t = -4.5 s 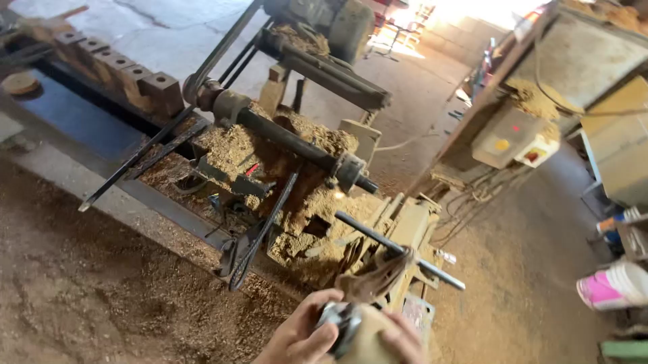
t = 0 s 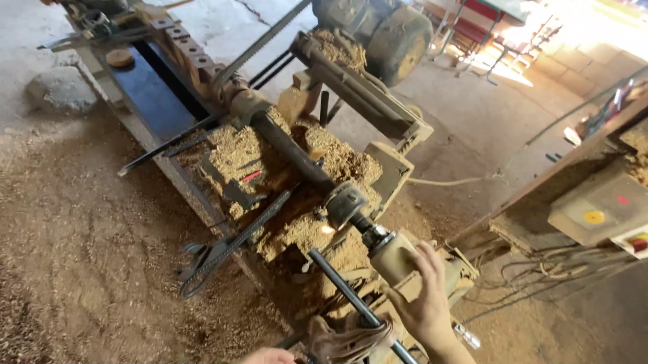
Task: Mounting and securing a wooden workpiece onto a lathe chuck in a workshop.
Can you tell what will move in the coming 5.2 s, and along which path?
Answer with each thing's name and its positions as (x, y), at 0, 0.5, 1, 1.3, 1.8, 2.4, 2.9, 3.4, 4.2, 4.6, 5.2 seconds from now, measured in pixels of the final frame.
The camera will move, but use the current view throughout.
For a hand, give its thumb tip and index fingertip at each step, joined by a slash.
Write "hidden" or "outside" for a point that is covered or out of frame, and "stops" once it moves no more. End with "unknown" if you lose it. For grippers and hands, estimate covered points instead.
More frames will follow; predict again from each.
right hand: (385, 294)/(418, 249) (393, 285)/(405, 257) (402, 284)/(414, 257) (381, 293)/(402, 259) (398, 282)/(404, 255) (411, 277)/(414, 258) (391, 292)/(416, 251) (380, 291)/(398, 248) (413, 270)/(407, 247) (416, 254)/(397, 259) (403, 274)/(416, 241)

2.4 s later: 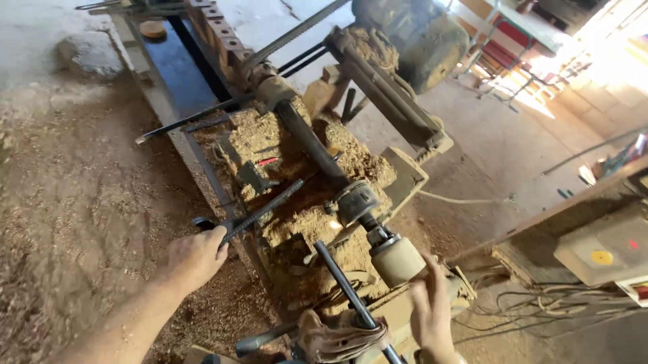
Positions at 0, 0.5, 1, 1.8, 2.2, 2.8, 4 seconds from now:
right hand: (413, 278)/(418, 261) (391, 291)/(422, 253) (379, 288)/(404, 248) (415, 272)/(413, 249) (421, 257)/(399, 259) (405, 276)/(421, 244) (394, 263)/(410, 237)

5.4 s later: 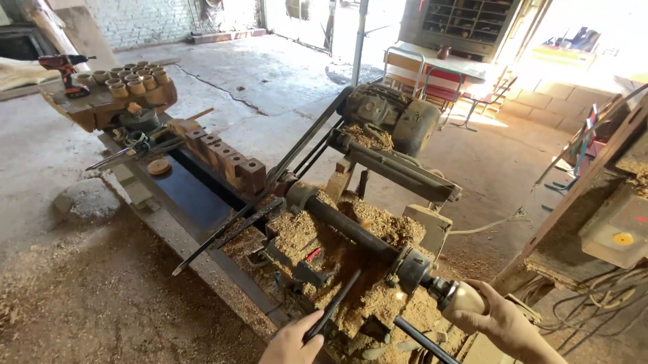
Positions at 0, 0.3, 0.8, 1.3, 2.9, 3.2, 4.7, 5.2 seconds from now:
long black wrench with looped handle: (326, 313) (332, 301) (311, 312) stops
left hand: (322, 327)/(321, 310) (339, 322)/(333, 296) outside outside outside outside unknown
right hand: (457, 309)/(460, 284) (460, 306)/(458, 283) (453, 324)/(468, 283) outside outside outside outside outside

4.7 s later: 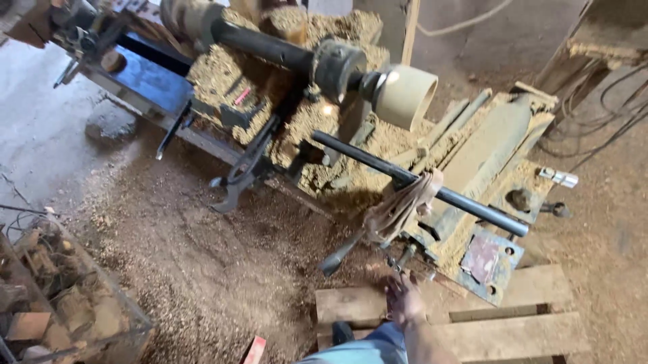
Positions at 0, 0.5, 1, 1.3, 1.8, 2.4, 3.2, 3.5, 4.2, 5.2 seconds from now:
reddish sandpaper strip: hidden (249, 346) (324, 302) (403, 123) (413, 56) (396, 44) (426, 60) (416, 57) (398, 52) (399, 55)
right hand: (402, 275)/(394, 271) (307, 332)/(311, 331) (296, 319)/(292, 317) (407, 105)/(416, 119) (401, 47)/(408, 55) (383, 41)/(391, 50) (421, 49)/(409, 39) (414, 47)/(409, 42) (397, 43)/(384, 42) (396, 45)/(389, 47)

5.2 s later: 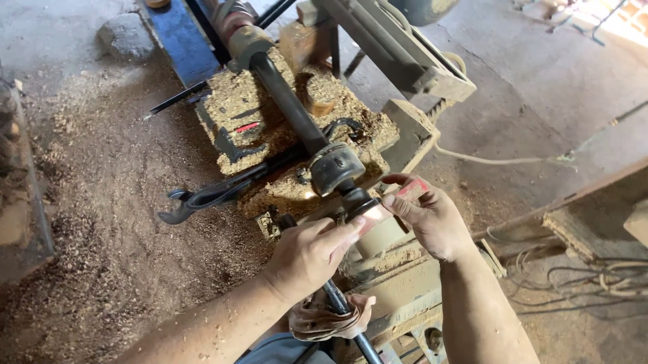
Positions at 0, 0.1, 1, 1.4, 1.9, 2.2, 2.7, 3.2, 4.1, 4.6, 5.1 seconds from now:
reddish sandpaper strip: (383, 208) (380, 205) (378, 231) (362, 207) (358, 207) (359, 213) (372, 221) (367, 216) (391, 247) stops
left hand: (354, 236)/(364, 218) (351, 234)/(363, 218) (364, 267)/(362, 236) (343, 239)/(348, 224) (335, 233)/(344, 226) (340, 237)/(347, 226) (349, 253)/(354, 235) (347, 247)/(353, 225) (358, 276)/(369, 262) stops
right hand: (384, 199)/(381, 192) (376, 197)/(378, 186) (390, 216)/(393, 224) (369, 191)/(375, 190) (364, 194)/(376, 201) (364, 197)/(373, 204) (388, 203)/(386, 200) (379, 197)/(378, 198) (410, 236)/(409, 222) (406, 238)/(407, 230) (410, 235)/(411, 229)

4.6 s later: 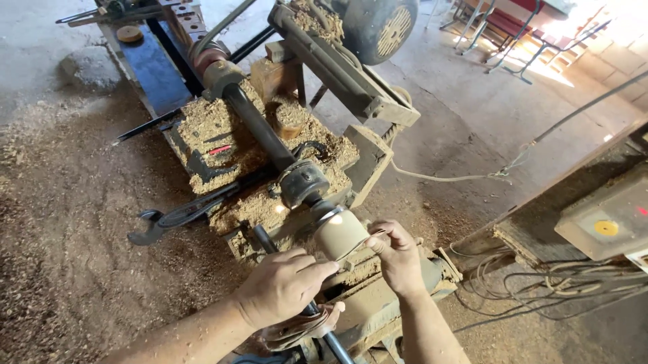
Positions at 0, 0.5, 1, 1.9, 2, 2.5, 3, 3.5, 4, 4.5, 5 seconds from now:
reddish sandpaper strip: (356, 249) (358, 246) (358, 250) (343, 227) (341, 223) (341, 215) (336, 210) (330, 220) (331, 218) (337, 225) (330, 217)
left hand: (325, 271)/(339, 260) (325, 269)/(339, 259) (325, 272)/(338, 255) (318, 252)/(335, 234) (321, 252)/(337, 230) (317, 241)/(326, 221) (314, 236)/(322, 223) (314, 245)/(324, 228) (316, 238)/(324, 217) (320, 251)/(329, 226) (315, 234)/(324, 216)
right hand: (369, 242)/(370, 235) (372, 238)/(373, 233) (380, 237)/(380, 247) (352, 209)/(357, 228) (357, 207)/(355, 225) (359, 191)/(359, 212) (347, 188)/(351, 202) (335, 205)/(342, 201) (340, 202)/(342, 208) (352, 210)/(353, 214) (339, 198)/(341, 212)

